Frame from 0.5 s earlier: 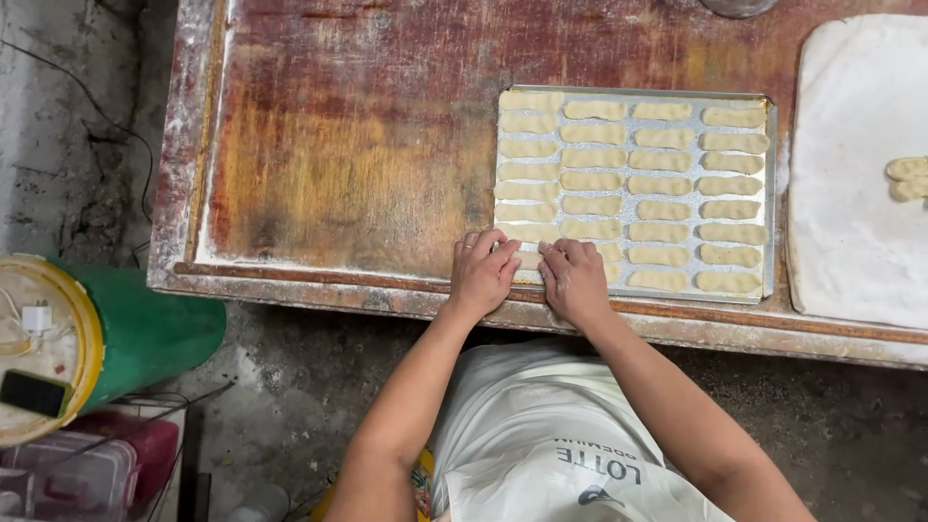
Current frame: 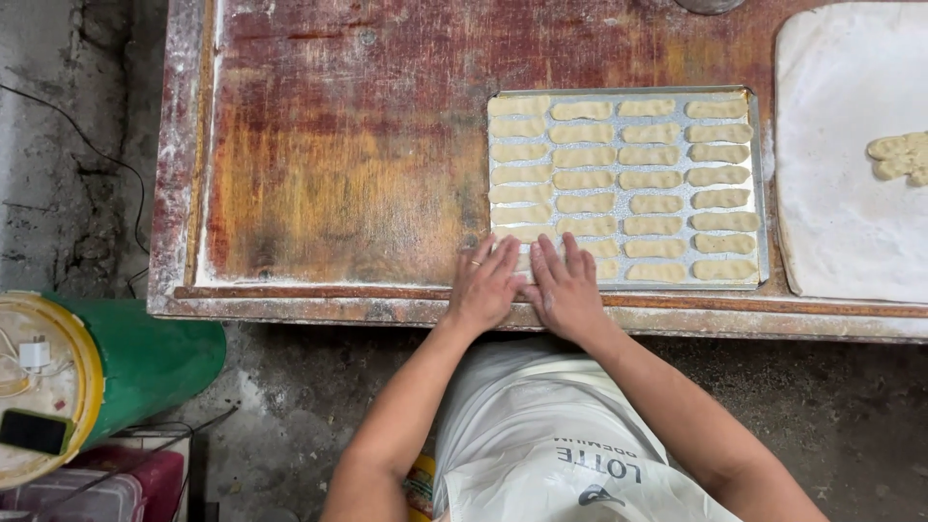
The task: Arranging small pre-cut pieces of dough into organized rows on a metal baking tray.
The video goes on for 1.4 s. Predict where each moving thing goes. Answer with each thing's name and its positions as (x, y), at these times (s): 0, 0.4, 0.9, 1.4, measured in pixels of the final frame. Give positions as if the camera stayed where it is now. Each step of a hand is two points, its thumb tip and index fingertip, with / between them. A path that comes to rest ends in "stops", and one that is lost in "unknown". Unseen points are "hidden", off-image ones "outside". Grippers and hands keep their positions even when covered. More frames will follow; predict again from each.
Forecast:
left hand: (526, 276)/(521, 246) (535, 303)/(517, 259) (520, 262)/(490, 225) (491, 217)/(469, 236)
right hand: (522, 285)/(532, 252) (521, 306)/(535, 259) (671, 256)/(715, 224) (752, 226)/(776, 224)

